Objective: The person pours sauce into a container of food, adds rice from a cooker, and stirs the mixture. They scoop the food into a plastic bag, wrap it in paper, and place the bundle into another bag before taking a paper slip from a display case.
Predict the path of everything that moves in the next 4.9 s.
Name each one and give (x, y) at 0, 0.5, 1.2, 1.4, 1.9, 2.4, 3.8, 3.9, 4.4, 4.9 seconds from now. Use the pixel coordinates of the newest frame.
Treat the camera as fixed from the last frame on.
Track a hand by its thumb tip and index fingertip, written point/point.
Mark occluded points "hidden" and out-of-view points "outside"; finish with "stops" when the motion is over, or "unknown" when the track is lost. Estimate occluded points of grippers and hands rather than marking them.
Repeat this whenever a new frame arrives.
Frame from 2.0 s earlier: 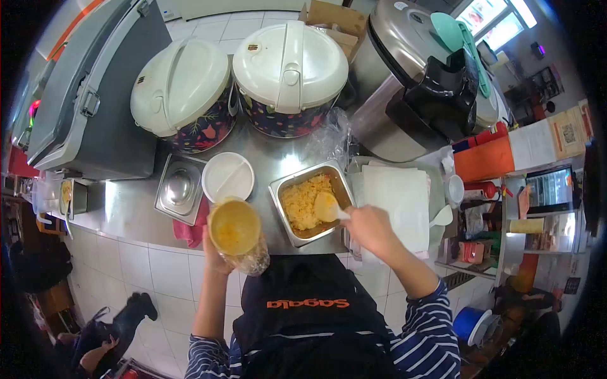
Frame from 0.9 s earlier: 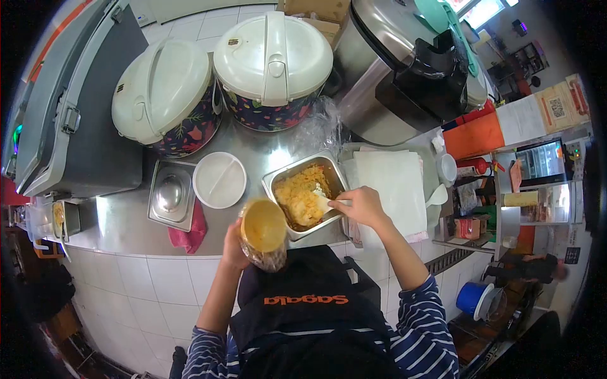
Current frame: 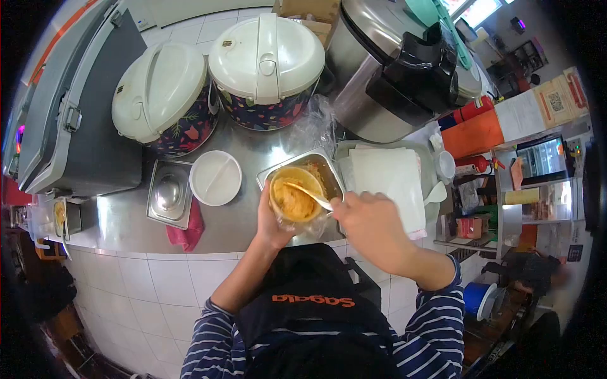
translucent rice mold cup: (297, 196) (265, 242) (269, 232) (265, 230) (302, 199) (267, 208) (268, 205) (258, 212) (264, 220) (301, 201)
white rice paddle: (312, 195) (307, 191) (301, 203) (307, 205) (316, 196) (329, 180) (329, 176) (330, 185) (306, 202) (311, 201)
molded orange rice portion: hidden hidden hidden hidden hidden (267, 205) (268, 202) (257, 211) (264, 217) (298, 196)
left hand: (269, 181)/(299, 173) (242, 230)/(263, 221) (247, 218)/(270, 210) (243, 216)/(267, 209) (285, 193)/(287, 191) (244, 196)/(267, 185) (242, 198)/(264, 185) (233, 203)/(256, 192) (241, 212)/(263, 199) (275, 192)/(297, 185)
right hand: (342, 219)/(344, 208) (321, 212)/(322, 210) (311, 203)/(318, 202) (326, 202)/(326, 201) (333, 225)/(334, 213) (363, 205)/(359, 196) (358, 202)/(359, 198) (349, 195)/(354, 198) (323, 203)/(327, 202) (333, 239)/(333, 224)

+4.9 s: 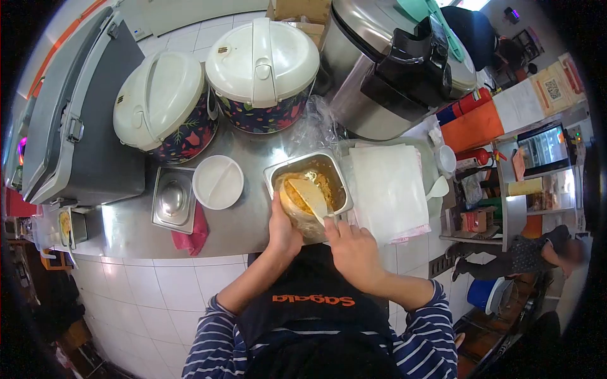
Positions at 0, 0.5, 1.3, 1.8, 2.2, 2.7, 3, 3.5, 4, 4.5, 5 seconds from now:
translucent rice mold cup: (303, 201) (297, 207) (341, 251) (387, 192) (379, 192) (302, 184) (307, 192) stops
white rice paddle: (312, 201) (306, 205) (327, 171) stops
white paper rice wrapper: (388, 190) (388, 190) (388, 190) (388, 190) (388, 190) (394, 190) (396, 190) (388, 191) (389, 194) (393, 200) (395, 208)
molded orange rice portion: (300, 196) (294, 207) (347, 248) (394, 193) (383, 194) (383, 194) (383, 194) (383, 194) (383, 194) hidden hidden
left hand: (276, 193)/(298, 186) (277, 192)/(299, 187) (338, 235)/(359, 228) (405, 205)/(408, 183) (392, 203)/(384, 199) (329, 198)/(316, 200) (382, 223)/(388, 211) (357, 210)/(356, 215) (393, 223)/(398, 207) (391, 204)/(389, 189) (394, 217)/(397, 204)
right hand: (334, 236)/(334, 222) (325, 227)/(332, 225) (396, 165)/(387, 168) (417, 203)/(416, 204) (415, 209)/(417, 204) (406, 227)/(406, 220) (410, 215)/(411, 211) (422, 200)/(422, 202) (397, 172)/(398, 159) (408, 203)/(408, 201) (406, 218)/(405, 212)

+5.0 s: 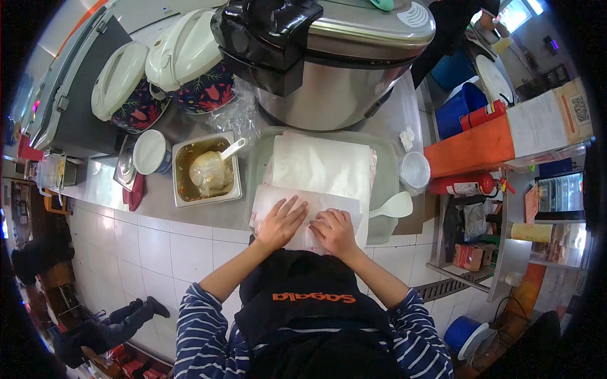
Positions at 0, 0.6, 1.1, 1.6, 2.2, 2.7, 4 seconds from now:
white paper rice wrapper: (308, 213) (306, 202) (303, 205) (314, 195) (313, 196) (312, 199) (172, 256)
left hand: (299, 223)/(304, 208) (282, 209)/(278, 201) (286, 208)/(288, 204) (305, 205)/(302, 198) (304, 195)/(311, 184) (314, 201)/(313, 195) (155, 265)/(168, 245)
right hand: (315, 229)/(314, 221) (325, 215)/(330, 210) (321, 211)/(323, 207) (326, 183)/(332, 185) (317, 217)/(316, 195) (380, 184)/(387, 179) (152, 168)/(153, 162)

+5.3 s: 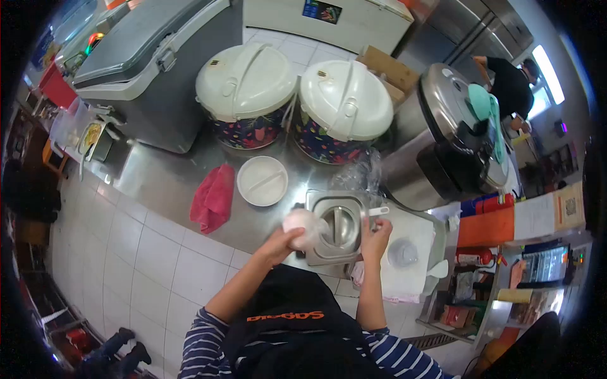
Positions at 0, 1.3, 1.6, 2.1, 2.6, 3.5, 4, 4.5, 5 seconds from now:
square steel food pan: (336, 229) (135, 178) (135, 178) (135, 178) hidden hidden hidden hidden hidden
square steel pan lid: (337, 226) (138, 175) (138, 175) (138, 175) hidden hidden hidden hidden hidden
white paper rice wrapper: (302, 229) (87, 174) (85, 157) (105, 184) (74, 253) outside hidden hidden hidden
blue paper bowl with white interior: (262, 181) (297, 183) (270, 181) (128, 165) (38, 225) hidden hidden hidden hidden
left hand: (304, 232)/(305, 219) (86, 171)/(91, 167) (85, 152)/(89, 150) (100, 186)/(107, 177) (71, 256)/(76, 247) outside unknown
right hand: (369, 218)/(379, 220) (306, 196)/(320, 193) (271, 191)/(277, 187) (121, 153)/(132, 142) (40, 210)/(45, 205) (55, 330)/(56, 330) unknown

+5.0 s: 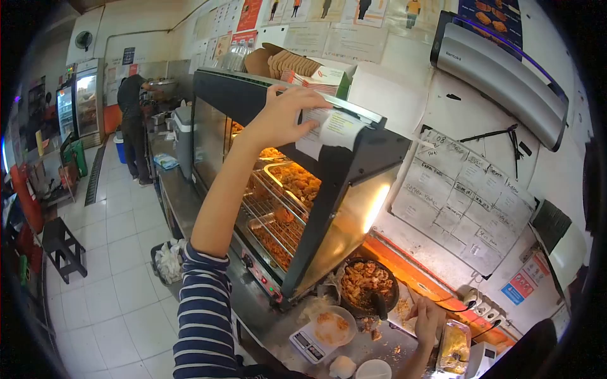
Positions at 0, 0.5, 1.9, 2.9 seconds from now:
left hand: (314, 127)/(326, 108) (307, 129)/(319, 105) (311, 127)/(321, 108) (280, 303)/(287, 301)
right hand: (422, 298)/(416, 308) (345, 127)/(345, 114) (344, 145)/(368, 125) (319, 339)/(311, 344)

